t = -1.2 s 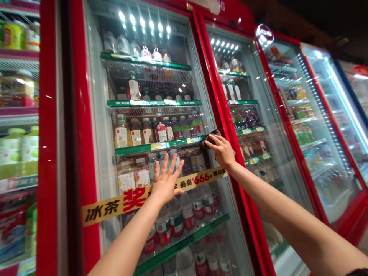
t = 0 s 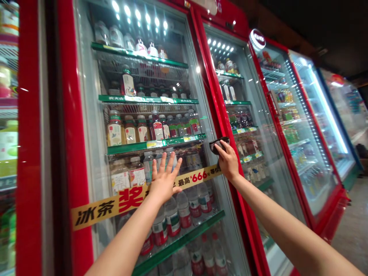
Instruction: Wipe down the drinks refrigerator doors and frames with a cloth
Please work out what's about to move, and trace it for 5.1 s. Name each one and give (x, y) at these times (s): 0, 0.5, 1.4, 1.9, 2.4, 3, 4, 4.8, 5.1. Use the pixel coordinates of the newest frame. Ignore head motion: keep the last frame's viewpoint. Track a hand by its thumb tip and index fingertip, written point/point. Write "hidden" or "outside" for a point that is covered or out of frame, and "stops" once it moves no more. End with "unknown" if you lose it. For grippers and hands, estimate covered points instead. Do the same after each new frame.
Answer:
dark gray cleaning cloth: (219, 144) (199, 140) (190, 135) (178, 141) (157, 142) (136, 155) (94, 176) (81, 171) (85, 200)
left hand: (181, 191)/(181, 159) (181, 191)/(181, 159) (180, 194)/(181, 162) (131, 216)/(130, 180) (132, 220)/(127, 183) (134, 222)/(128, 184) (118, 229)/(102, 206) (109, 250)/(88, 230) (108, 250)/(84, 235)
right hand: (220, 157)/(213, 147) (201, 151)/(197, 140) (188, 148)/(184, 137) (176, 154)/(171, 144) (156, 157)/(148, 148) (138, 171)/(128, 163) (95, 194)/(75, 193) (87, 194)/(64, 195) (89, 222)/(64, 227)

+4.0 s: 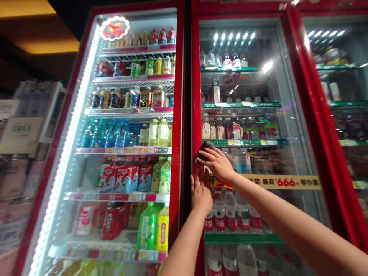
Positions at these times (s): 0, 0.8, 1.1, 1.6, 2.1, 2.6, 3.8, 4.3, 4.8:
dark gray cleaning cloth: (205, 150) (200, 145) (202, 163) (210, 145) (225, 146) (247, 146) (271, 164) (283, 161) (302, 164)
left hand: (214, 190)/(207, 170) (209, 200)/(200, 182) (209, 200)/(198, 184) (211, 200)/(201, 178) (215, 199)/(205, 174) (232, 184)/(223, 159) (259, 187)/(256, 158) stops
right hand: (206, 162)/(196, 157) (202, 160)/(192, 157) (204, 177)/(194, 174) (212, 162)/(201, 155) (227, 163)/(216, 155) (246, 162)/(237, 151) (271, 175)/(262, 162) (283, 173)/(276, 159) (298, 175)/(296, 159)

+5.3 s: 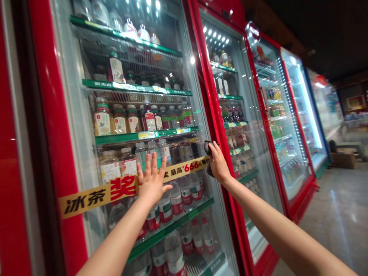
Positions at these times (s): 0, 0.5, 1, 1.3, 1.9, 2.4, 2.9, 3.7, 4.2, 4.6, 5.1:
dark gray cleaning cloth: (209, 152) (218, 155) (212, 164) (211, 150) (189, 169) (186, 172) (182, 175) (150, 163) (133, 168) (101, 181) (77, 180)
left hand: (172, 188)/(166, 158) (172, 188)/(166, 158) (172, 188)/(167, 157) (172, 187)/(167, 157) (172, 188)/(167, 158) (172, 188)/(167, 159) (156, 206)/(160, 174) (131, 238)/(137, 201) (107, 260)/(93, 218) (104, 265)/(94, 225) (88, 262)/(95, 234)
right hand: (213, 157)/(208, 143) (219, 162)/(212, 154) (210, 171)/(208, 160) (206, 161)/(206, 150) (191, 181)/(185, 172) (188, 184)/(179, 178) (185, 186)/(174, 182) (150, 182)/(139, 172) (133, 189)/(119, 179) (106, 204)/(88, 203) (75, 209)/(54, 204)

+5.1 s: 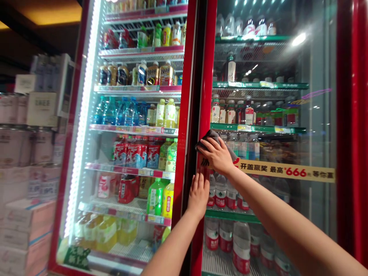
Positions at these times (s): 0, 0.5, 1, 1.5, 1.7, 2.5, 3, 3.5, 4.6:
dark gray cleaning cloth: (208, 140) (207, 153) (216, 163) (237, 174) (239, 168) (279, 178) (290, 177) (307, 177) (348, 188)
left hand: (203, 190)/(208, 177) (201, 211)/(205, 195) (203, 212)/(203, 189) (219, 198)/(218, 173) (223, 196)/(221, 171) (245, 196)/(251, 168) (259, 202)/(266, 173) (270, 210)/(277, 175) (270, 208)/(279, 174)
right hand: (206, 157)/(198, 150) (207, 172)/(197, 166) (216, 181)/(206, 171) (234, 189)/(225, 177) (243, 186)/(232, 175) (274, 192)/(266, 177) (284, 190)/(281, 175) (301, 189)/(297, 173) (344, 199)/(335, 179)

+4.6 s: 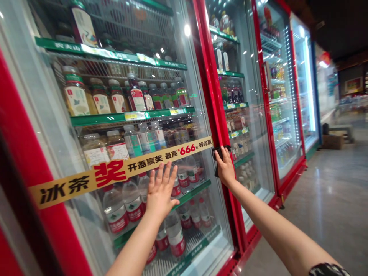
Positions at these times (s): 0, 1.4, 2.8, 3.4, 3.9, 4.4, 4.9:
dark gray cleaning cloth: (221, 154) (211, 167) (187, 180) (177, 178) (166, 174) (148, 187) (128, 194)
left hand: (180, 202)/(176, 167) (180, 202)/(177, 167) (138, 241)/(141, 197) (138, 241)/(141, 198) (118, 262)/(115, 221) (116, 266)/(106, 226) outside/(77, 258)
right hand: (221, 162)/(214, 151) (204, 178)/(200, 167) (184, 194)/(174, 186) (177, 195)/(166, 190) (164, 194)/(152, 185) (151, 208)/(134, 202) (131, 216)/(106, 214)

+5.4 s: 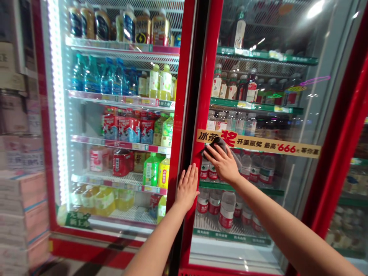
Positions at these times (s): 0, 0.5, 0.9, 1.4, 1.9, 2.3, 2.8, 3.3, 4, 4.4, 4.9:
dark gray cleaning cloth: (215, 146) (204, 142) (200, 170) (207, 182) (208, 171) (222, 178) (235, 174) (235, 175) (279, 174) (275, 170) (294, 169)
left hand: (198, 191)/(198, 167) (197, 191)/(193, 168) (192, 198)/(186, 175) (197, 201)/(192, 176) (202, 194)/(196, 174) (203, 190)/(197, 173) (205, 193)/(199, 173) (201, 190)/(203, 175) (229, 209)/(236, 195) (230, 208)/(236, 195) (231, 209)/(239, 197)
right hand: (214, 164)/(204, 155) (203, 161)/(192, 155) (201, 184)/(191, 180) (208, 195)/(201, 191) (213, 185)/(203, 180) (219, 192)/(213, 183) (232, 186)/(228, 176) (233, 192)/(230, 183) (264, 187)/(267, 178) (268, 187)/(266, 178) (287, 183)/(285, 171)

